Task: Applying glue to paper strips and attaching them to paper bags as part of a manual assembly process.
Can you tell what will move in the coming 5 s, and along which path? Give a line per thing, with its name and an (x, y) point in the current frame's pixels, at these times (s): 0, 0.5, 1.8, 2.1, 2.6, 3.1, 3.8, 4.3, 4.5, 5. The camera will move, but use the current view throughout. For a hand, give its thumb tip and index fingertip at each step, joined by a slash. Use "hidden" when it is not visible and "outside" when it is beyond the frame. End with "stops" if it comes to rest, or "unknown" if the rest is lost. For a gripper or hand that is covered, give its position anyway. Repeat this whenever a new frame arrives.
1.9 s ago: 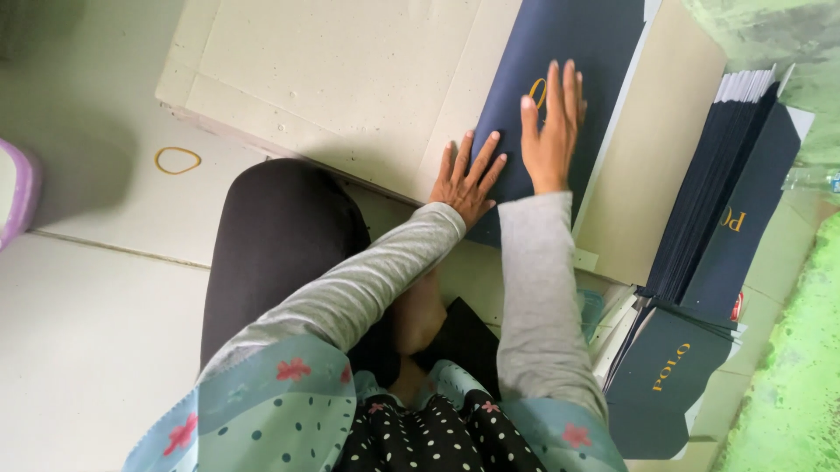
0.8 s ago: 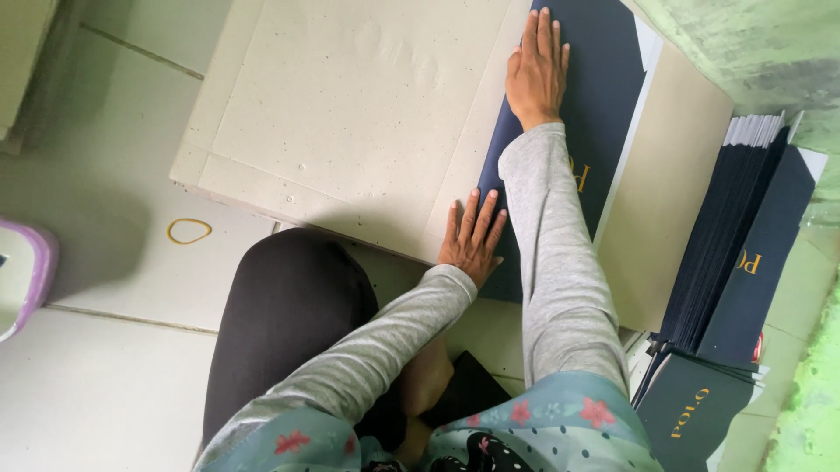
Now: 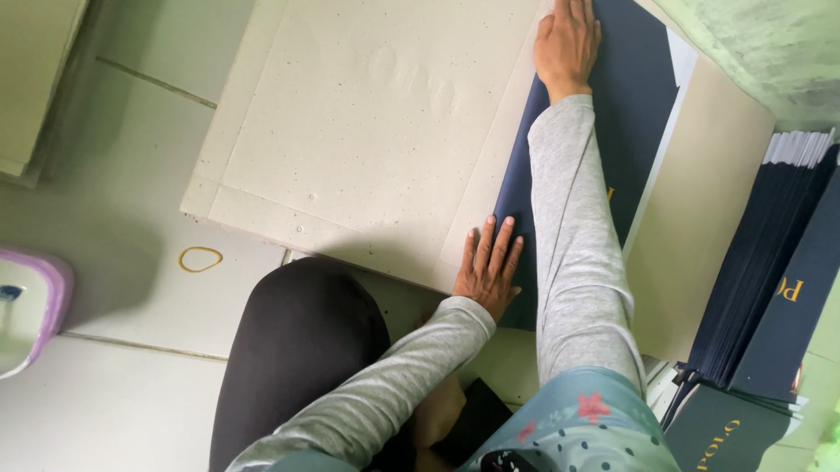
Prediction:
navy POLO paper bag: (625, 177) (622, 178) (585, 254) (588, 275) (587, 305) (588, 336) (501, 261) (479, 228) (490, 237) (479, 242)
left hand: (517, 292)/(520, 236) (512, 288)/(514, 234) (474, 276)/(468, 263) (475, 267)/(477, 235) (480, 265)/(485, 238) unknown
right hand: (553, 16)/outside (543, 40)/(544, 10) (482, 262)/(477, 240) (485, 273)/(480, 258) (474, 352)/(470, 332) (466, 381)/(468, 371) (560, 346)/(577, 335) (578, 336)/(581, 333) (602, 337)/(603, 342) (515, 347)/(522, 339)

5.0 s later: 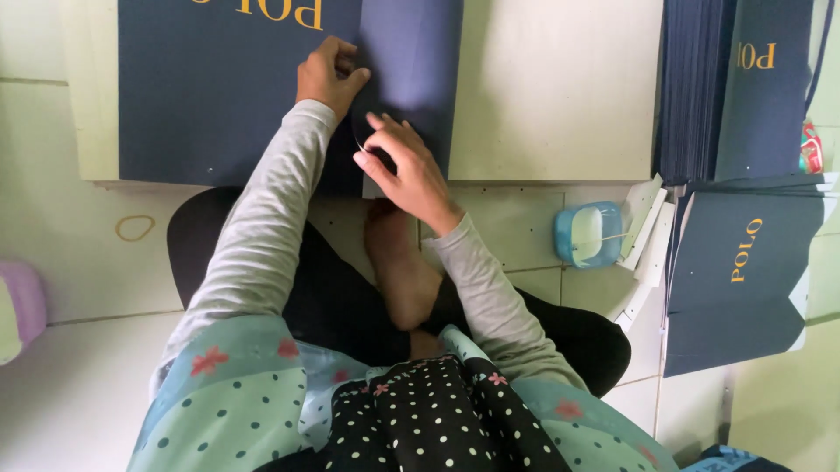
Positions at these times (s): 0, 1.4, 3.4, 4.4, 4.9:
navy POLO paper bag: (291, 55) (273, 70) (247, 100) outside outside
left hand: (362, 79)/(353, 56) (358, 105)/(355, 53) (360, 85)/(342, 43) (365, 45)/outside (368, 27)/outside
right hand: (365, 153)/(374, 144) (418, 75)/(439, 34) (416, 198)/(418, 178) outside unknown

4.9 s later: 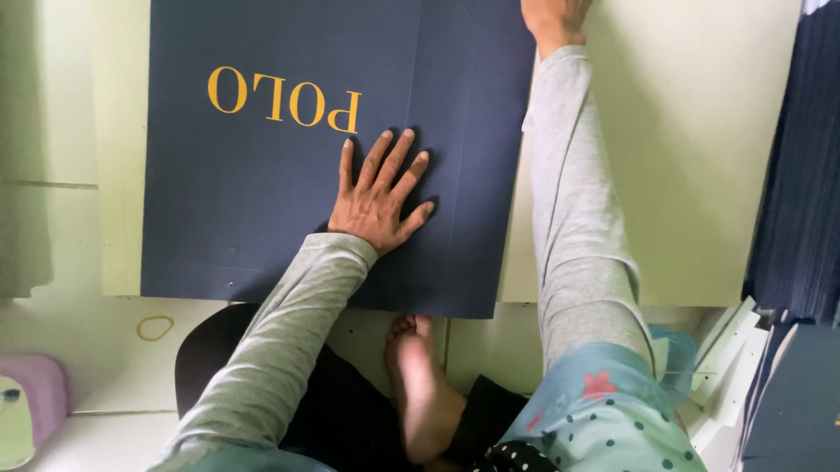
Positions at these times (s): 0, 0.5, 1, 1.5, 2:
navy POLO paper bag: (331, 131) (330, 134) (346, 186) (428, 241) (463, 253)
left hand: (430, 206)/(426, 157) (429, 208)/(425, 159) (436, 244)/(428, 194) (457, 302)/(479, 254) (439, 281)/(447, 237)

